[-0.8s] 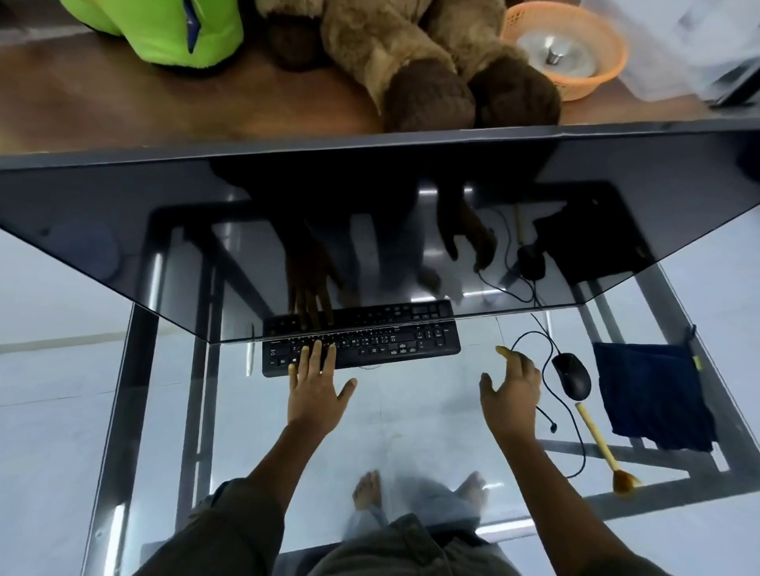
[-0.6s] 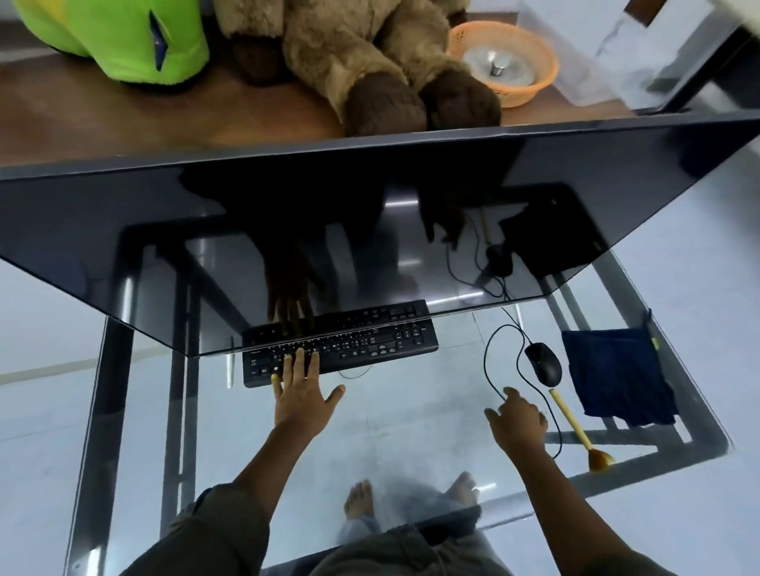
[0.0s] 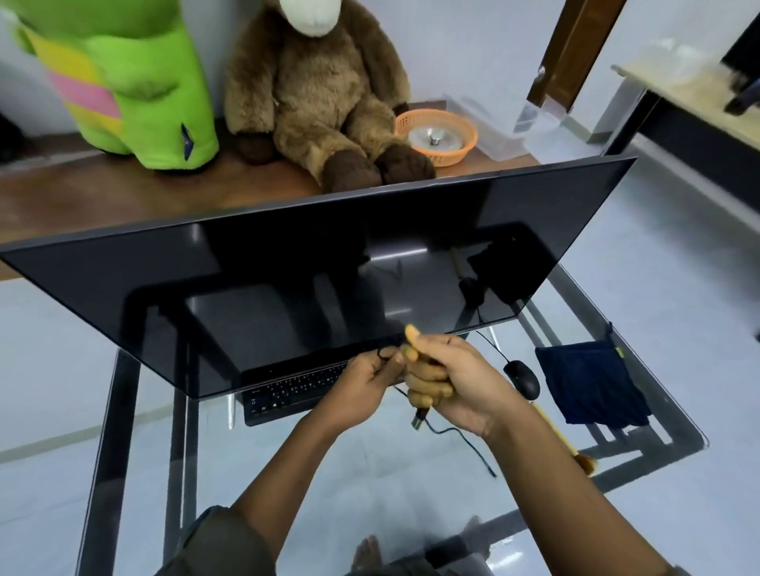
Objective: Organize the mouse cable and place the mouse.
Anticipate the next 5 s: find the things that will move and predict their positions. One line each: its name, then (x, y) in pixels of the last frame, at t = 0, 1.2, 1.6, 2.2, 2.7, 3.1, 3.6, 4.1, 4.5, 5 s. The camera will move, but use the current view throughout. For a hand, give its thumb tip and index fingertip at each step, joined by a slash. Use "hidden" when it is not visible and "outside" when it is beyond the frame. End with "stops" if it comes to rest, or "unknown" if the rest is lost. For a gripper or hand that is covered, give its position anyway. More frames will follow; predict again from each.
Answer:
black mouse cable: (418, 398) (389, 326) (345, 324) (372, 352) (396, 349) (394, 341) (383, 334) (369, 328) (401, 344) (460, 328)
left hand: (404, 357)/(411, 366) (362, 348)/(343, 386) (327, 300)/(320, 336) (364, 355)/(365, 358) (380, 333)/(388, 318) (372, 336)/(389, 318) (366, 331)/(385, 327) (350, 326)/(365, 351) (402, 337)/(400, 339) (461, 319)/(457, 310)
right hand: (406, 323)/(420, 359) (420, 256)/(404, 295) (377, 291)/(387, 343) (371, 341)/(378, 372) (403, 364)/(412, 372) (401, 354)/(415, 364) (395, 348)/(406, 369) (386, 324)/(371, 341) (420, 351)/(400, 354) (478, 336)/(454, 332)

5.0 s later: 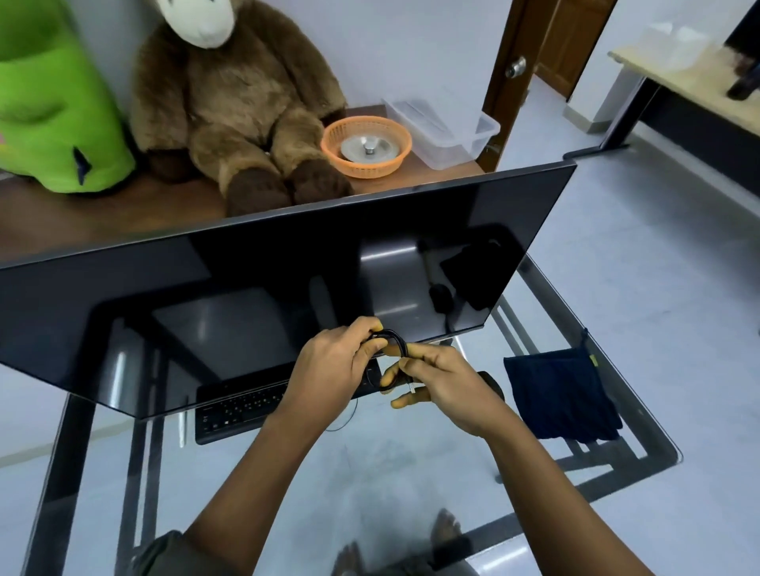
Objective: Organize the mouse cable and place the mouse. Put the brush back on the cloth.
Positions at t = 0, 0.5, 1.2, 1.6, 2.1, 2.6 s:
black mouse cable: (389, 353) (434, 392) (415, 369) (407, 357) stops
black computer mouse: (490, 385) (490, 385) (476, 383) (440, 355) stops
yellow-handled brush: (527, 458) (527, 458) (527, 458) (528, 452) (528, 443) (528, 436)
left hand: (388, 344)/(385, 334) (432, 368)/(433, 373) (402, 378)/(408, 377) (402, 359)/(408, 361) (447, 381)/(419, 377) (525, 379)/(527, 369)
right hand: (408, 361)/(382, 357) (457, 381)/(445, 383) (482, 387)/(481, 373) (447, 356)/(451, 345) (512, 421)/(517, 406) (531, 445)/(525, 433)

